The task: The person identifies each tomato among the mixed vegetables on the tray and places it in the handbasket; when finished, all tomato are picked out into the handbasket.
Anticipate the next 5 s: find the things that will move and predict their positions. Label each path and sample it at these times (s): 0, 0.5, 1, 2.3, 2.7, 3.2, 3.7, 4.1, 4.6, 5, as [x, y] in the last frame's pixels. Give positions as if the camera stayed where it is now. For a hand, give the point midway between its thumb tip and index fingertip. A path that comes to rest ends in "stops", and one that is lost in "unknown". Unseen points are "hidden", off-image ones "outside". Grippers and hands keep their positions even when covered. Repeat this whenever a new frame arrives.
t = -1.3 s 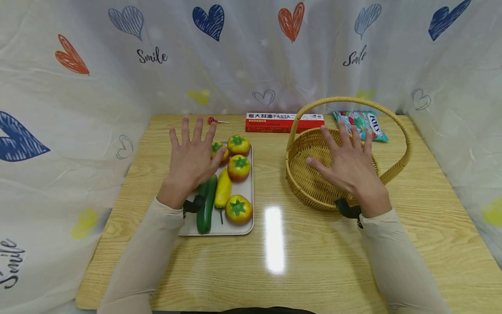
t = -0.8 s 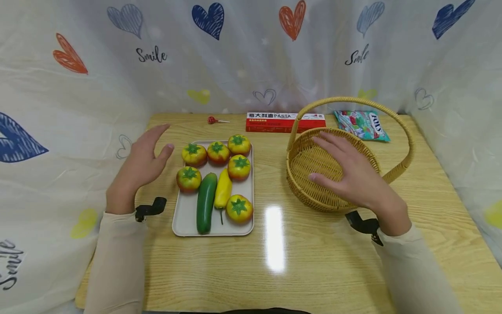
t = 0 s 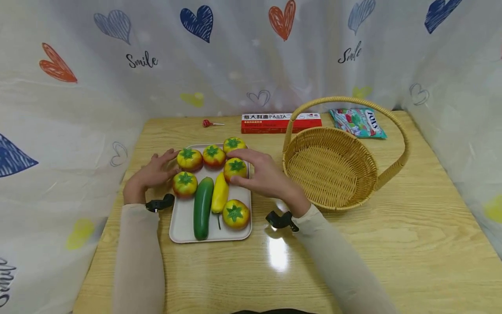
yellow-red tomato: [236, 170] [234, 173] [236, 176] [291, 163] [300, 165] [299, 167] [292, 169] stops
right hand: [227, 168] [230, 171] [233, 172] [290, 162] [300, 162] [303, 162] [295, 184] [264, 208] [234, 218] [231, 218]

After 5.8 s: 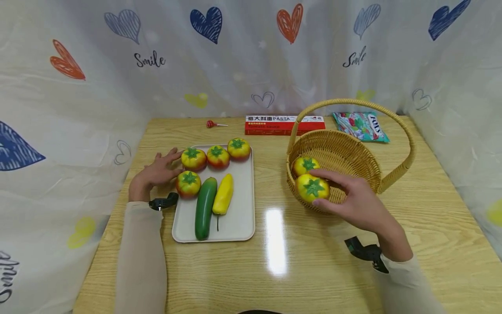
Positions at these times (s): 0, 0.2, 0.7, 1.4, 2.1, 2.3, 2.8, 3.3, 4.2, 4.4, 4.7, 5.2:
yellow-red tomato: [312, 188] [322, 181] [310, 182] [299, 153] stops
yellow-red tomato: [239, 149] [239, 149] [239, 149] [239, 149] [239, 149] [238, 149] [239, 148] [276, 167] [315, 187] [308, 180] [303, 176] [297, 174]
right hand: [309, 189] [319, 181] [307, 182] [294, 166] [236, 140] [235, 140] [238, 144] [277, 166] [315, 186] [309, 180] [305, 172] [282, 166]

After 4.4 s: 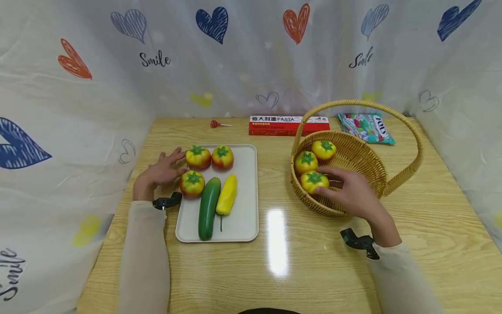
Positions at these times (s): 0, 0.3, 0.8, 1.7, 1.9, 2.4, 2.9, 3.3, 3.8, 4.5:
yellow-red tomato: [222, 158] [222, 158] [222, 158] [222, 157] [223, 156] [241, 164] [327, 185] [328, 194] [314, 183] [317, 186]
right hand: [314, 181] [310, 174] [287, 167] [220, 156] [219, 153] [239, 163] [324, 185] [327, 193] [313, 184] [235, 162]

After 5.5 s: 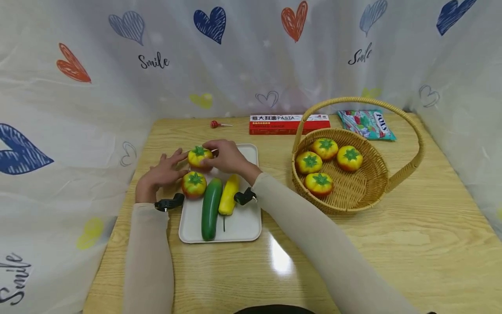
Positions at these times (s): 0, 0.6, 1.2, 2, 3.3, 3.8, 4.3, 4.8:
yellow-red tomato: [200, 158] [250, 178] [339, 162] [338, 172] stops
yellow-red tomato: [194, 184] [194, 184] [194, 184] [194, 184] [194, 183] [203, 181] [291, 187] [343, 191]
right hand: [200, 154] [252, 177] [341, 162] [308, 164] [190, 182] [200, 179] [290, 185] [340, 187]

